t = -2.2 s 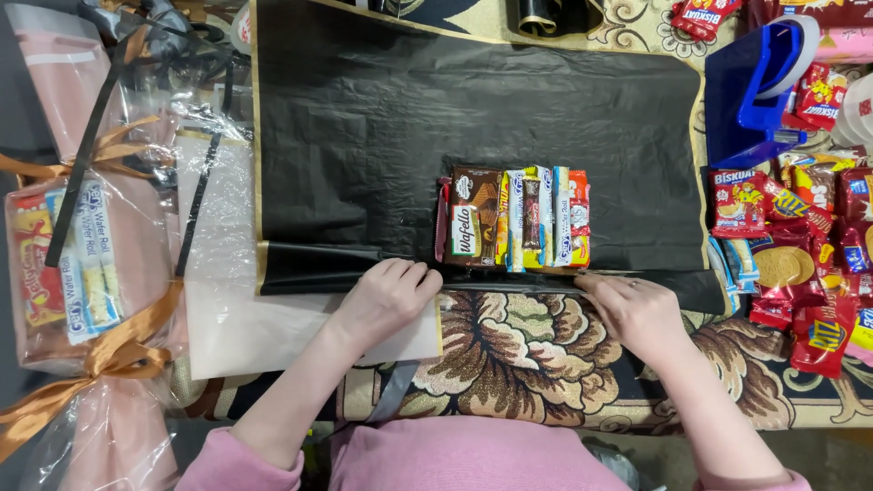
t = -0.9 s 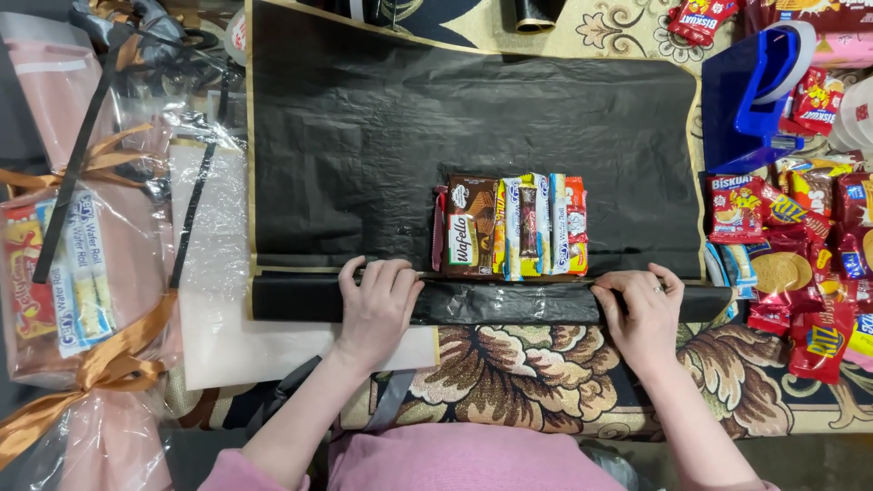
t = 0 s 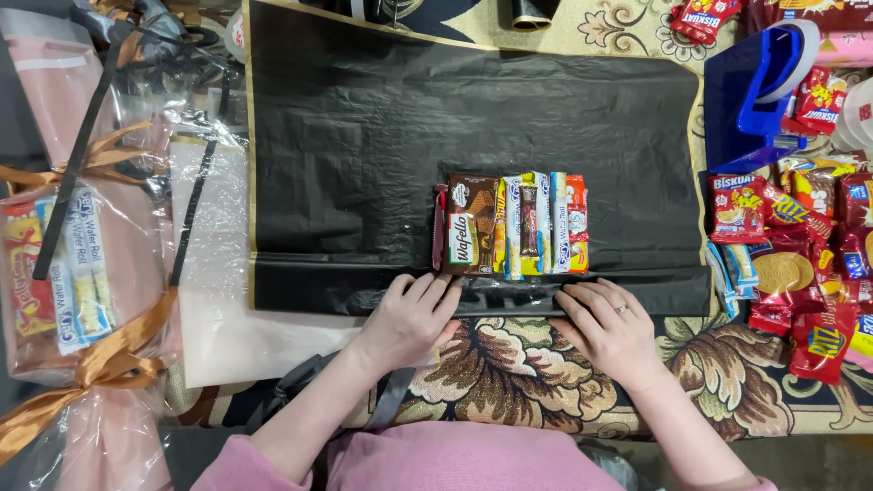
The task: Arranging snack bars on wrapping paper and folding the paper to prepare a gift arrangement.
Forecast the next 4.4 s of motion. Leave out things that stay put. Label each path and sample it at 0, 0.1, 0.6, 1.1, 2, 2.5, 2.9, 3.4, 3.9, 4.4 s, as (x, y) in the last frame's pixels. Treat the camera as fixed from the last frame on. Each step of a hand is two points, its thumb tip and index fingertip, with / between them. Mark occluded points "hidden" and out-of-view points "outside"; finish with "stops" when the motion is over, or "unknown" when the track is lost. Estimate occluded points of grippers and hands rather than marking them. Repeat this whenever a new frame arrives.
left hand: (461, 319)/(460, 286) (461, 321)/(457, 289) (446, 287)/(449, 285) (453, 286)/(444, 287) (448, 305)/(453, 300) (450, 305)/(442, 298) (445, 302)/(439, 283) (447, 307)/(443, 277) stops
right hand: (550, 315)/(557, 295) (555, 311)/(559, 296) (569, 294)/(569, 288) (559, 288)/(557, 272) (548, 310)/(548, 301) (558, 307)/(559, 297) (492, 309)/(487, 295) (460, 292)/(459, 290) (534, 344)/(545, 341) (694, 329)/(698, 330)

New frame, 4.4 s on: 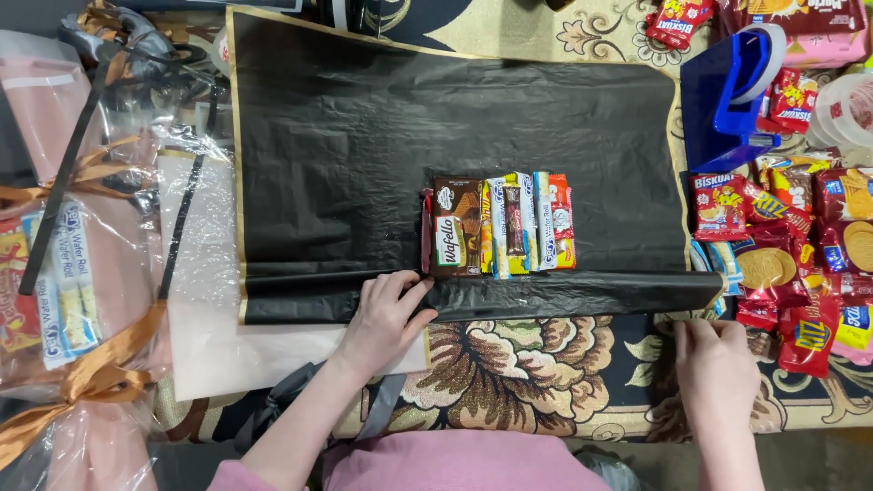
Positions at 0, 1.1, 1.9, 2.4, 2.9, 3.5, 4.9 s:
left hand: (434, 314)/(429, 282) (444, 327)/(444, 285) (444, 326)/(442, 284) (399, 298)/(398, 275) (395, 389)/(379, 394) (373, 290)/(365, 294) (462, 345)/(470, 289)
right hand: (682, 326)/(686, 327) (547, 320)/(562, 274) (550, 309)/(548, 297) (617, 297)/(619, 281) (633, 360)/(653, 374) (597, 298)/(602, 295) (565, 318)/(554, 274)

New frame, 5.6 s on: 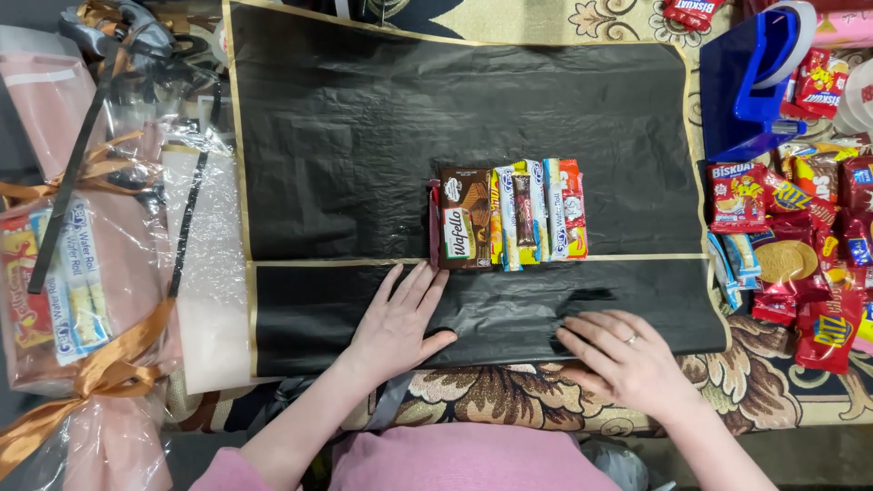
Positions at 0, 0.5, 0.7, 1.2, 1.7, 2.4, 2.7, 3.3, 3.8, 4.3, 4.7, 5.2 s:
left hand: (458, 335)/(445, 272) (424, 369)/(421, 300) (405, 311)/(397, 303) (410, 317)/(408, 309) (417, 279)/(401, 280) (421, 292)/(408, 276) (416, 275)/(405, 270) (420, 269)/(415, 265) (367, 277)/(367, 258) (334, 274)/(336, 258) (296, 270)/(296, 263) (502, 267)/(510, 258)
right hand: (556, 372)/(560, 333) (579, 323)/(574, 315) (574, 303)/(575, 296) (559, 327)/(568, 303) (589, 276)/(597, 267) (566, 290)/(582, 270) (568, 280)/(575, 270) (528, 281)/(529, 251) (525, 269)/(521, 257) stops

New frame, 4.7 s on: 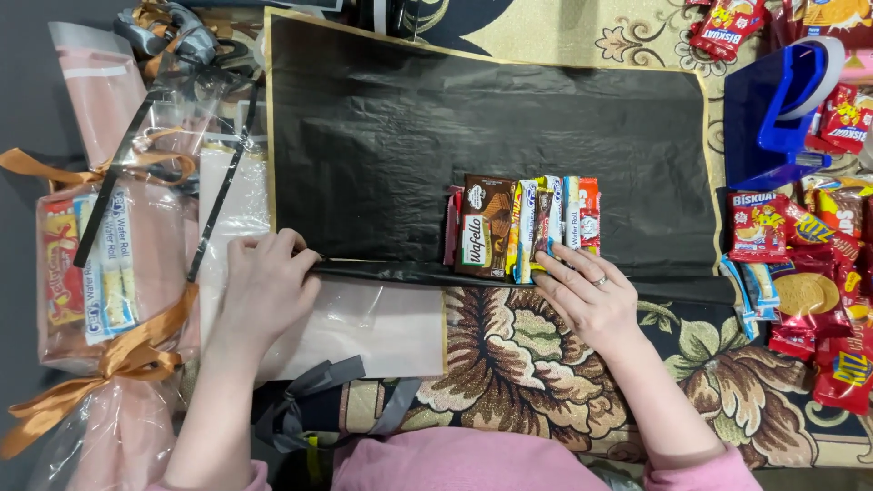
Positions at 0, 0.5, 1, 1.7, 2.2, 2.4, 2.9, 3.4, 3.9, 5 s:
left hand: (311, 270)/(311, 263) (512, 279)/(520, 271) (516, 270)/(523, 270) (517, 267)/(523, 268) (487, 245)/(500, 222) (495, 251)/(487, 217) (521, 279)/(513, 272) (518, 269)/(514, 272) (514, 264)/(513, 273) (521, 269)/(518, 272)
right hand: (535, 281)/(537, 278) (534, 281)/(534, 274) (553, 287)/(557, 271) (545, 280)/(550, 269) (522, 282)/(523, 259) (522, 280)/(521, 259) (521, 278)/(522, 259) (521, 276)/(525, 271) (601, 290)/(608, 276) (829, 135)/(831, 142)

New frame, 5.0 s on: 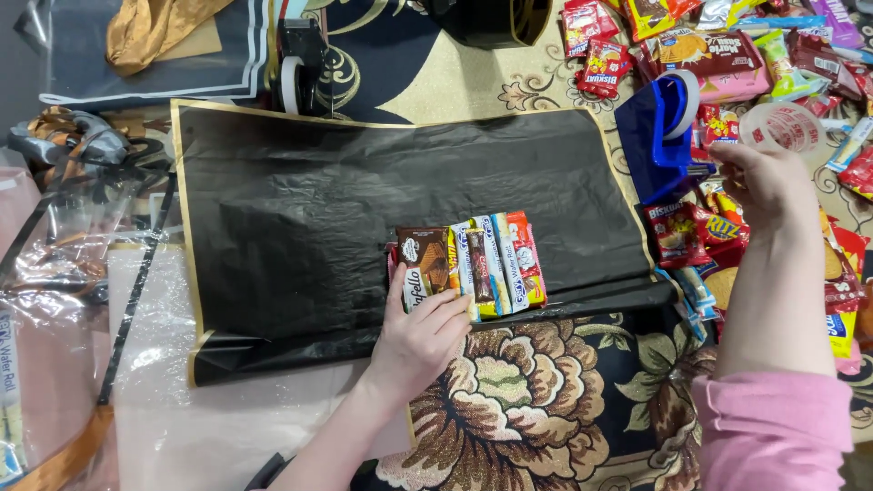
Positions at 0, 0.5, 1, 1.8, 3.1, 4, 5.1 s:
bundle of snack bars: (468, 267) (467, 269) (467, 269) (459, 274) (451, 276) stops
piece of clear tape: (707, 155) (693, 184) (697, 189) (479, 324) (482, 310) (476, 312) (476, 313)
right hand: (710, 147)/(713, 152) (690, 188)/(694, 191) (699, 190)/(700, 197) (487, 343)/(480, 327) (485, 325)/(485, 317) (483, 327)/(481, 314) (477, 332)/(481, 315)

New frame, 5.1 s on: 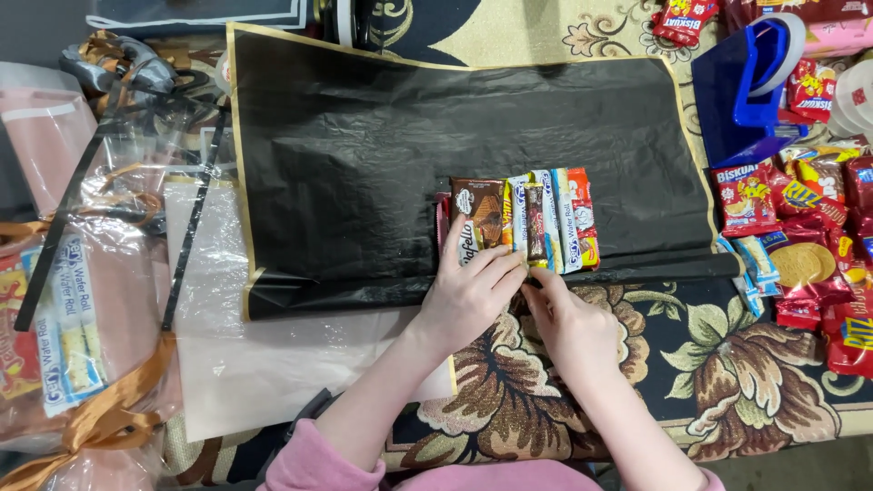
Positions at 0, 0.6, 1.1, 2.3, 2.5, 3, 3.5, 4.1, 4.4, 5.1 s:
black wrapping paper with gold border: (472, 172) (472, 168) (473, 169) (467, 163) (462, 180) (458, 219) (619, 150) (542, 262) (537, 278) (535, 295)
bundle of snack bars: (520, 224) (519, 220) (519, 223) (514, 222) (514, 222) (529, 244) (561, 201) (506, 208) (507, 219) (506, 219)
left hand: (521, 270)/(522, 272) (502, 261)/(514, 247) (495, 246)/(480, 204) (442, 251)/(455, 251) (502, 317)/(512, 318) (492, 305)/(498, 287) (477, 207)/(494, 186) (542, 136)/(516, 145) (564, 151)/(547, 173) (442, 368)/(456, 333)
right hand: (529, 290)/(535, 272) (555, 268)/(548, 255) (531, 220)/(528, 182) (525, 113)/(531, 98) (554, 123)/(558, 117) (549, 194)/(540, 177) (703, 144)/(661, 126) (527, 312)/(531, 293) (509, 433)/(501, 407) (566, 385)/(534, 358)

